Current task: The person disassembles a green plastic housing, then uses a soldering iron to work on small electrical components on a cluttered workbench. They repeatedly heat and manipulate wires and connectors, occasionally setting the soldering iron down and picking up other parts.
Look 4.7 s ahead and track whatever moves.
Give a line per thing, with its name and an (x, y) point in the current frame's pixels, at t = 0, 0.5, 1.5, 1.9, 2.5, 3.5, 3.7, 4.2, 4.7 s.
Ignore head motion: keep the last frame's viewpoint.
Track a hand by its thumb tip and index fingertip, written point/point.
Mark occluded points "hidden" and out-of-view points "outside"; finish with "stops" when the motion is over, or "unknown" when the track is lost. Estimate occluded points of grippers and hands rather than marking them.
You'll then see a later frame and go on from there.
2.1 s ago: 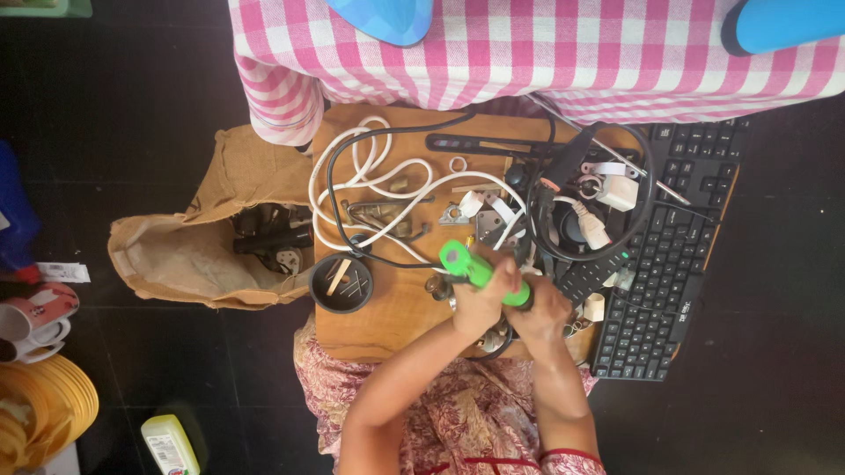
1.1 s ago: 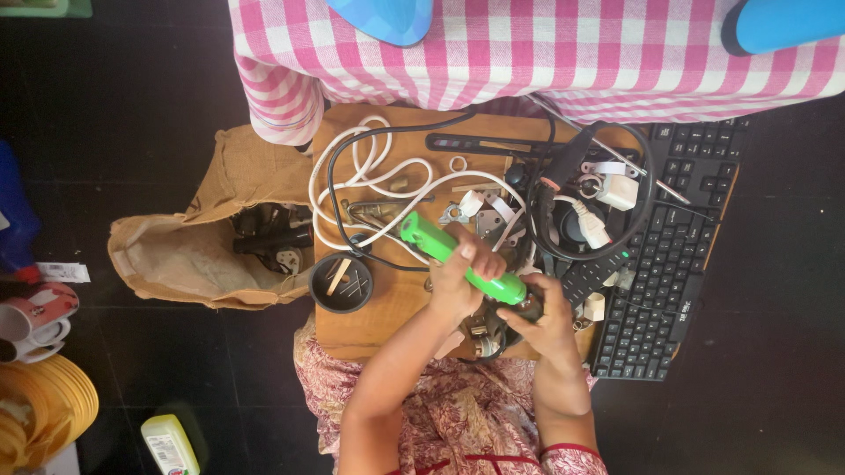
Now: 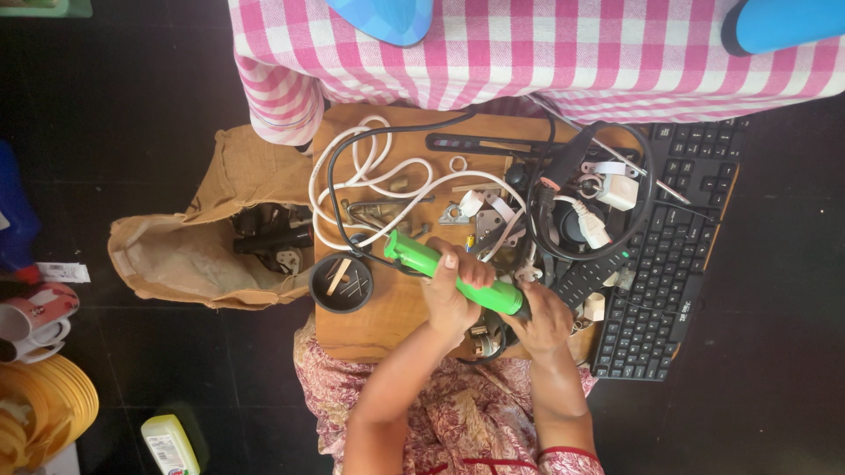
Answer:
green flashlight with black head: (458, 276) (464, 280) (490, 293) (471, 267) (472, 269) (524, 322) (525, 323) (504, 327) (492, 327)
left hand: (450, 258)/(451, 264) (463, 263)/(458, 262) (515, 307)/(500, 302) (463, 253)/(465, 248) (450, 238)/(457, 246) (508, 260)/(544, 280) (521, 264)/(547, 298) (520, 336)/(504, 307) (496, 342)/(504, 307)
right hand: (495, 300)/(526, 282) (502, 297)/(532, 281) (546, 289)/(518, 305) (545, 317)/(516, 283) (506, 319)/(522, 290) (523, 332)/(535, 328) (521, 324)/(521, 321) (508, 333)/(542, 315) (482, 341)/(496, 319)

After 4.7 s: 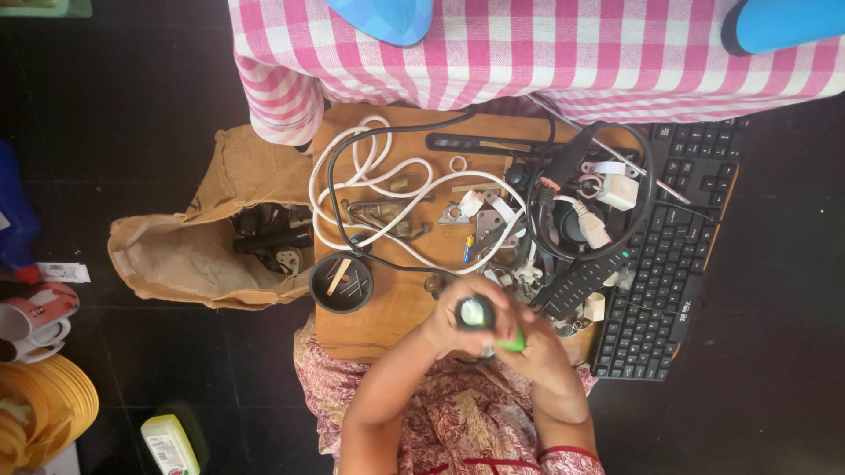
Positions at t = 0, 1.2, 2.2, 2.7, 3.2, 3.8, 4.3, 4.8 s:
green flashlight with black head: (491, 326) (527, 355) (365, 260) (434, 288) (465, 265) (479, 217) (478, 222) (294, 299)
black flashlight with red trim: (272, 240) (272, 240) (272, 240) (272, 240) (272, 240) (272, 240) (197, 280) (101, 333)
brown jute bag: (218, 231) (218, 231) (218, 231) (218, 231) (218, 231) (224, 249) (219, 230) (219, 230)
left hand: (495, 341)/(504, 306) (545, 403)/(549, 367) (381, 279)/(367, 243) (413, 317)/(419, 279) (306, 264)/(310, 258) (295, 310)/(294, 312) (278, 217)/(272, 194) (152, 344)/(126, 323)
right hand: (482, 340)/(496, 318) (513, 292)/(533, 291) (510, 281)/(522, 265) (481, 304)/(502, 275) (499, 301)/(523, 282) (503, 277)/(520, 267) (502, 282)/(516, 274) (337, 365)/(336, 351)

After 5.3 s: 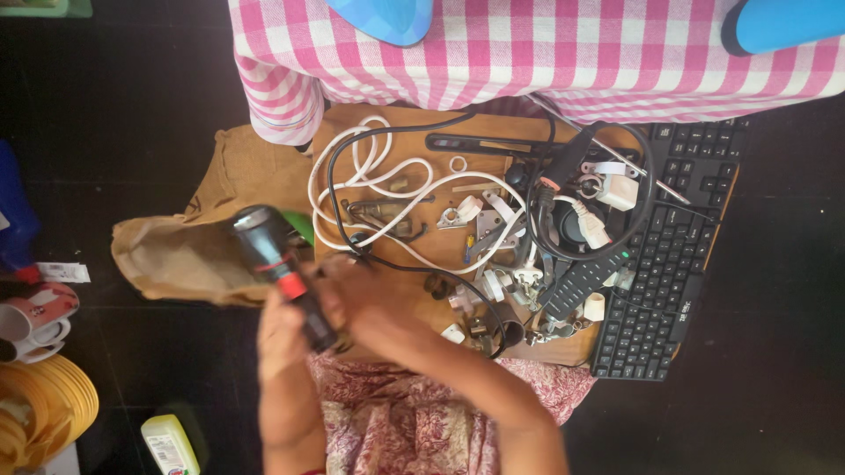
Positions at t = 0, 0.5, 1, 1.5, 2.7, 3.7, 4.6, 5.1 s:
black flashlight with red trim: (285, 277) (471, 256) (467, 279) (469, 270) (493, 275) (494, 261) (528, 339) (505, 336)
left hand: (291, 310)/(313, 270) (477, 290)/(492, 256) (415, 263)/(428, 242) (435, 250)/(434, 241) (423, 259)/(435, 230) (433, 231)/(435, 211) (503, 338)/(519, 294) (493, 312)/(489, 297)
right hand: (335, 308)/(321, 277) (491, 315)/(491, 294) (493, 316)/(495, 282) (494, 286)/(516, 276) (567, 326)/(551, 286) (550, 307)/(561, 295) (562, 317)/(550, 297) (551, 318)/(546, 304)

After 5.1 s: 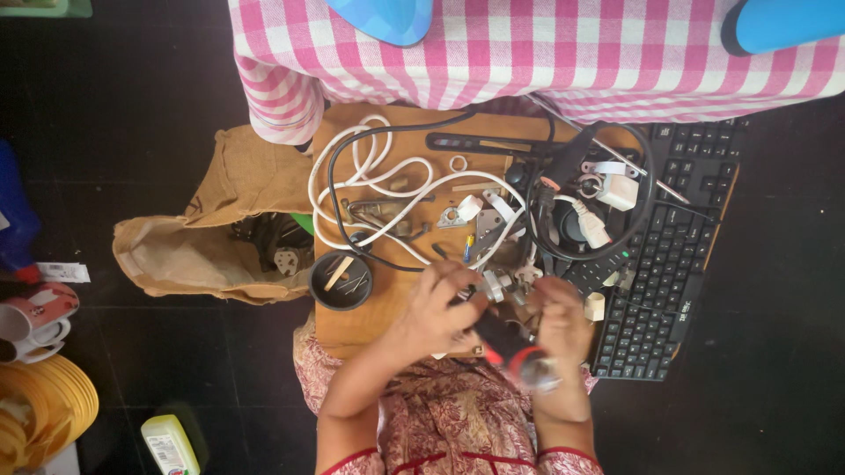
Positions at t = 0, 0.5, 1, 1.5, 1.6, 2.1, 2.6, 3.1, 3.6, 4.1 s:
black flashlight with red trim: (502, 336) (491, 308) (519, 338) (467, 307) (466, 298) (479, 285) (492, 347) (466, 294) (482, 298) (440, 293)
gold AA battery: hidden hidden hidden (585, 286) (581, 284) (548, 308) (531, 282) (537, 294) (579, 278) (588, 297)
gold AA battery: hidden hidden hidden hidden hidden hidden hidden (551, 316) (570, 315) (577, 325)
left hand: (489, 312)/(485, 297) (484, 291)/(521, 281) (496, 308)/(543, 307) (488, 286)/(480, 298) (486, 276)/(479, 288) (483, 286)/(490, 271) (470, 307)/(498, 303) (448, 307)/(450, 278) (480, 264)/(480, 271) (455, 261)/(445, 265)
right hand: (548, 318)/(542, 304) (584, 269)/(546, 261) (574, 315)/(557, 282) (603, 277)/(591, 252) (597, 283)/(585, 254) (554, 292)/(545, 279) (531, 299)/(523, 283) (563, 298)/(547, 284) (585, 292)/(574, 267) (593, 307)/(588, 284)

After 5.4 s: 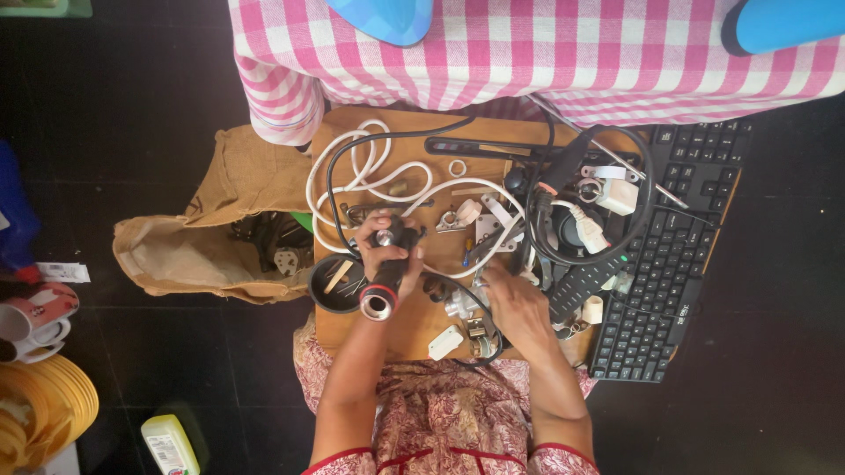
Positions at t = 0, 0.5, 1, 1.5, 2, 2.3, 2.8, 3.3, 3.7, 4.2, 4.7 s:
black flashlight with red trim: (387, 270) (399, 275) (465, 298) (473, 297) (473, 293) (473, 293) (477, 288) stops
gold AA battery: hidden (593, 305) (559, 325) (550, 358) (551, 305) (547, 292) (566, 287) (538, 339) (529, 328) (521, 328) (553, 311)
gold AA battery: hidden hidden hidden hidden (565, 323) (558, 330) (559, 329) (557, 352) (554, 356) hidden hidden
left hand: (422, 246)/(405, 252) (431, 249)/(414, 254) (472, 274)/(470, 270) (472, 275)/(472, 272) (472, 276)/(473, 269) (474, 274)/(475, 266) (464, 276)/(476, 261) (470, 269)/(477, 262) stops
right hand: (490, 282)/(490, 272) (592, 317)/(592, 287) (565, 331)/(563, 315) (553, 366)/(562, 352) (593, 309)/(584, 296) (569, 307)/(571, 292) (568, 308)/(580, 267) (544, 356)/(563, 341) (531, 335)/(549, 334) (515, 330)/(528, 325) (517, 329)/(525, 321)

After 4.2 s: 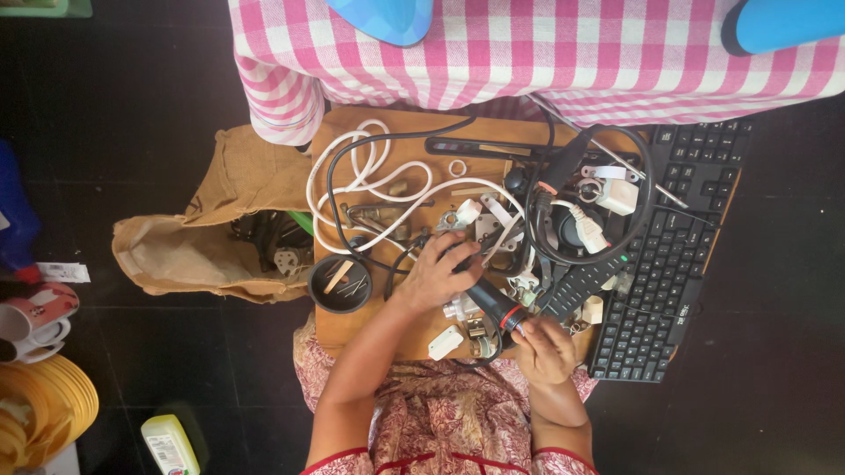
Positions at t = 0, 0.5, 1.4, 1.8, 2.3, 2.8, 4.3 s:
gold AA battery: (520, 329) (553, 311) (612, 280) (593, 318) (558, 325) (557, 329) (559, 347)
right hand: (514, 330)/(527, 325) (517, 329)/(524, 321) (635, 278)/(619, 253) (584, 327)/(576, 307) (560, 337)/(562, 322) (553, 340)/(559, 316) (552, 351)/(559, 338)

